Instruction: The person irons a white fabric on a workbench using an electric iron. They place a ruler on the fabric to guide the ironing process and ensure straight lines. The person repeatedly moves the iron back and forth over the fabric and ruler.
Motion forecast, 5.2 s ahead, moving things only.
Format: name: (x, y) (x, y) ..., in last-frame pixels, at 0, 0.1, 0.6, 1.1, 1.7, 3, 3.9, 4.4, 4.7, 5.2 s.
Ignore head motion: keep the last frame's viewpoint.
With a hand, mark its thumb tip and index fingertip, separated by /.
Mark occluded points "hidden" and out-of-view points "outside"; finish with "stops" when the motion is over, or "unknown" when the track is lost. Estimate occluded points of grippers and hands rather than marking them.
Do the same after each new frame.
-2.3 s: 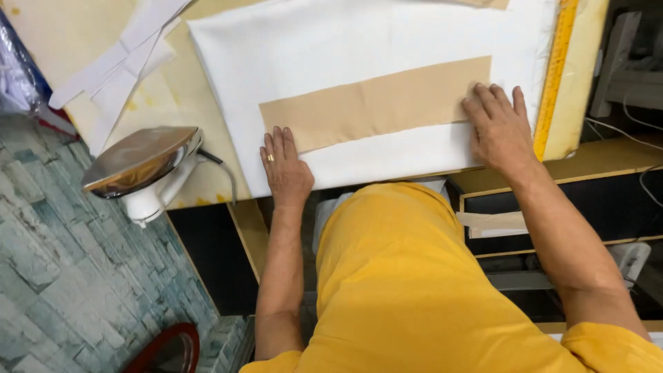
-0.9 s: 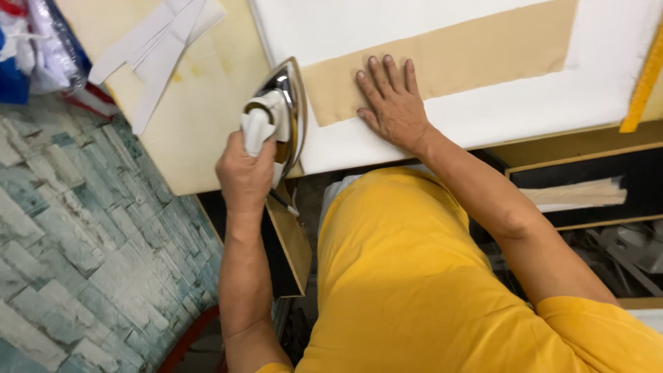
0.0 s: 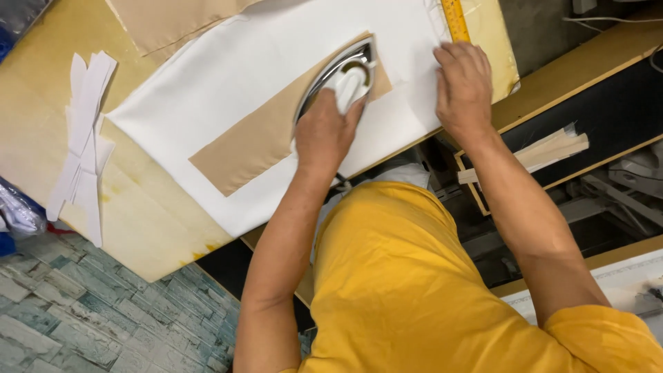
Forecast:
chrome electric iron with white handle: (337, 88) (358, 80) (265, 158) (264, 163) (345, 113) (122, 250) (148, 257) stops
left hand: (360, 102)/(334, 109) (388, 89)/(359, 95) (267, 162)/(255, 170) (292, 176)/(261, 182) (390, 122)/(356, 117) (139, 266)/(133, 265) (177, 265)/(170, 264) stops
right hand: (441, 70)/(436, 50) (458, 79)/(450, 71) (361, 99)/(364, 61) (380, 86)/(366, 55) (428, 56)/(426, 29) (273, 101)/(261, 85) (75, 158)/(75, 147) (54, 146)/(37, 136) (70, 165)/(67, 156) (46, 177)/(44, 176)

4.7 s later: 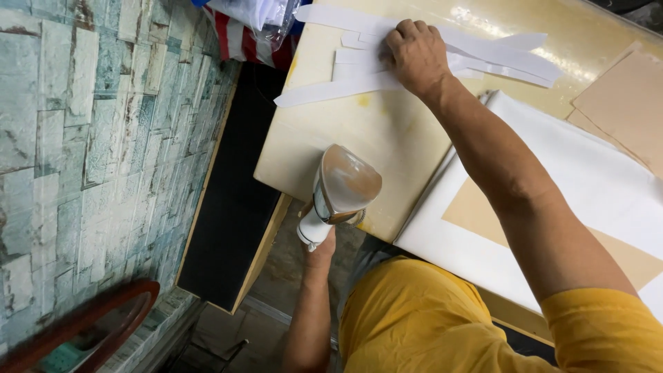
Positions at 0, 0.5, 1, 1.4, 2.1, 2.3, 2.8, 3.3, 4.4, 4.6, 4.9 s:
white interfacing strip with pointed end: hidden hidden (456, 59) (430, 61) (593, 132) outside (584, 287) (554, 298) (586, 247) (578, 244) (576, 244)
long curved white interfacing strip: (378, 80) (378, 80) (378, 80) (407, 101) (474, 122) (490, 111) (457, 126) stops
left hand: (330, 211)/(319, 199) (331, 213)/(319, 199) (329, 213)/(322, 203) (329, 212)/(324, 201) (332, 224)/(320, 209) (345, 245)/(334, 232) (566, 267)/(556, 261) (509, 251)/(503, 249) (505, 211)/(498, 218) (506, 213)/(501, 222) (506, 215)/(501, 224)
right hand: (387, 53)/(394, 46) (391, 51)/(383, 43) (405, 67)/(394, 62) (443, 76)/(436, 77) outside outside (605, 300)/(601, 290) (608, 340)/(596, 334) (601, 273)/(633, 268) (553, 260)/(593, 248) (550, 260)/(589, 248)

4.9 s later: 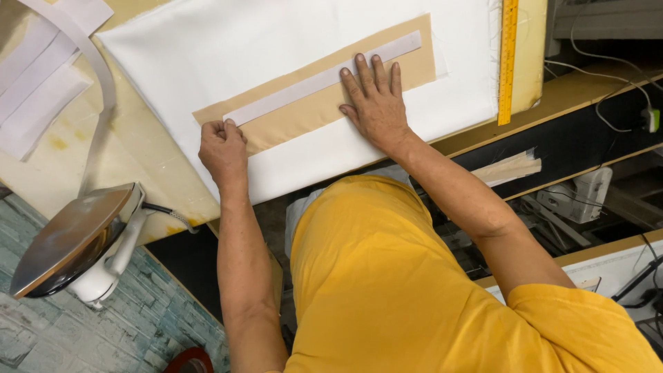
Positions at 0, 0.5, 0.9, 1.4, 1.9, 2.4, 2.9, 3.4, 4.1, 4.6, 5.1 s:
chrome electric iron with white handle: (81, 245) (81, 245) (81, 245) (81, 245) (81, 245) (81, 245) (89, 241) (125, 209) (180, 145) (199, 137) (218, 130)
white interfacing strip with pointed end: (323, 80) (323, 81) (324, 80) (323, 79) (321, 81) (319, 81) (314, 84) (314, 91) (291, 98) (313, 88) (328, 82)
left hand: (226, 123)/(232, 133) (227, 122)/(227, 131) (229, 122)/(230, 130) (228, 121)/(230, 131) (224, 129)/(221, 132) (189, 228)/(183, 229) (131, 244)/(134, 239) (129, 222)/(121, 232) (200, 166)/(159, 166) (212, 163)/(170, 157) (225, 158)/(187, 146)
right hand: (339, 106)/(343, 69) (339, 107)/(343, 71) (323, 115)/(322, 82) (279, 135)/(267, 107) (278, 136)/(265, 110) (276, 137)/(263, 110) (275, 138)/(262, 111) (274, 140)/(264, 113) (274, 139)/(261, 112) (280, 133)/(273, 103) (319, 106)/(331, 72)

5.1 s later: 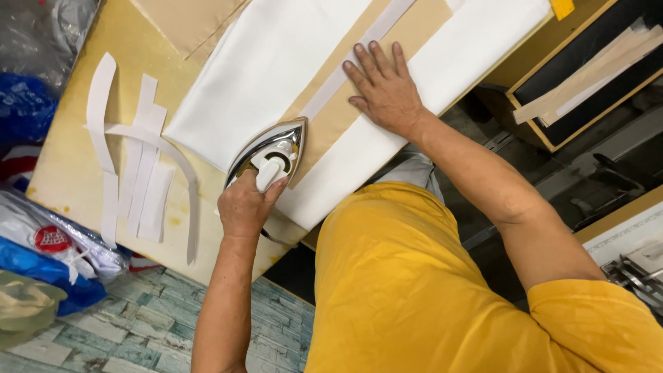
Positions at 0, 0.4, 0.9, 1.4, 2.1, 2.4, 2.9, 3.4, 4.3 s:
chrome electric iron with white handle: (268, 162) (275, 154) (258, 174) (267, 158) (275, 153) (277, 152) (278, 153) (276, 150) (286, 137)
left hand: (286, 182)/(254, 185) (291, 176)/(260, 179) (277, 195)/(248, 197) (290, 183)/(259, 190) (289, 184)/(260, 183) (287, 185)/(259, 188) (288, 186)/(260, 187) (290, 180)/(261, 186) (296, 169)/(267, 172)
right hand: (347, 99)/(344, 62) (371, 64)/(381, 20) (373, 60)/(380, 15) (373, 62)/(382, 17) stops

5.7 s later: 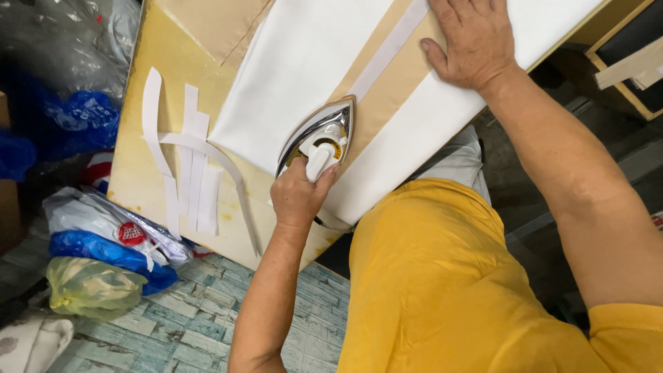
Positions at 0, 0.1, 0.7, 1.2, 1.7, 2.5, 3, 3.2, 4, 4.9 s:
chrome electric iron with white handle: (318, 144) (320, 139) (330, 127) (336, 116) (340, 109) (346, 99) (351, 93) (351, 93) (359, 80) (362, 71)
left hand: (335, 168)/(306, 170) (337, 165)/(307, 169) (346, 152)/(315, 158) (353, 143)/(321, 144) (358, 135)/(324, 139) (363, 125)/(328, 134) (367, 120)/(332, 128) (368, 119)/(332, 128) (381, 108)/(341, 118) (389, 94)/(349, 104)
right hand: (422, 41)/outside (422, 40)/outside (423, 37)/outside (423, 37)/outside (422, 38)/outside (422, 39)/outside (422, 40)/outside (422, 40)/outside (424, 39)/outside (454, 5)/outside

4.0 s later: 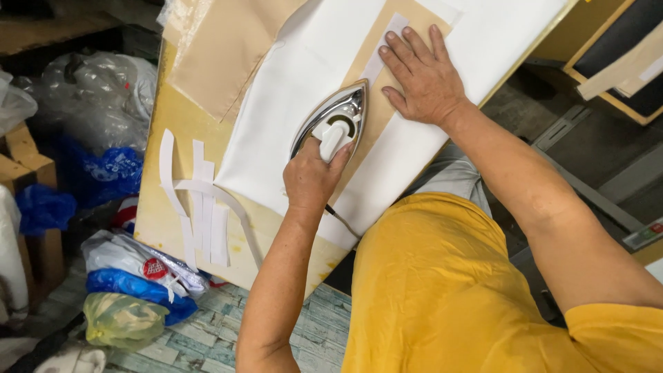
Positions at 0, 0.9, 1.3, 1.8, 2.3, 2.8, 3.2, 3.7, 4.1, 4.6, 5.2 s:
chrome electric iron with white handle: (330, 126) (332, 119) (333, 115) (337, 112) (344, 106) (346, 100) (349, 92) (353, 86) (357, 81) (362, 70) (361, 71)
left hand: (351, 148)/(319, 158) (356, 137)/(325, 147) (358, 135)/(325, 145) (360, 133)/(327, 146) (363, 128)/(331, 139) (365, 122)/(332, 133) (369, 118)/(335, 128) (373, 112)/(338, 122) (377, 106)/(341, 116) (388, 91)/(353, 97) (390, 93)/(354, 98)
right hand: (382, 89)/(382, 48) (404, 59)/(396, 30) (405, 58)/(396, 30) (408, 54)/(397, 25) (409, 53)/(400, 24) (461, 39)/(457, 4) (476, 29)/outside (476, 28)/outside (477, 27)/outside (475, 31)/outside (473, 34)/outside

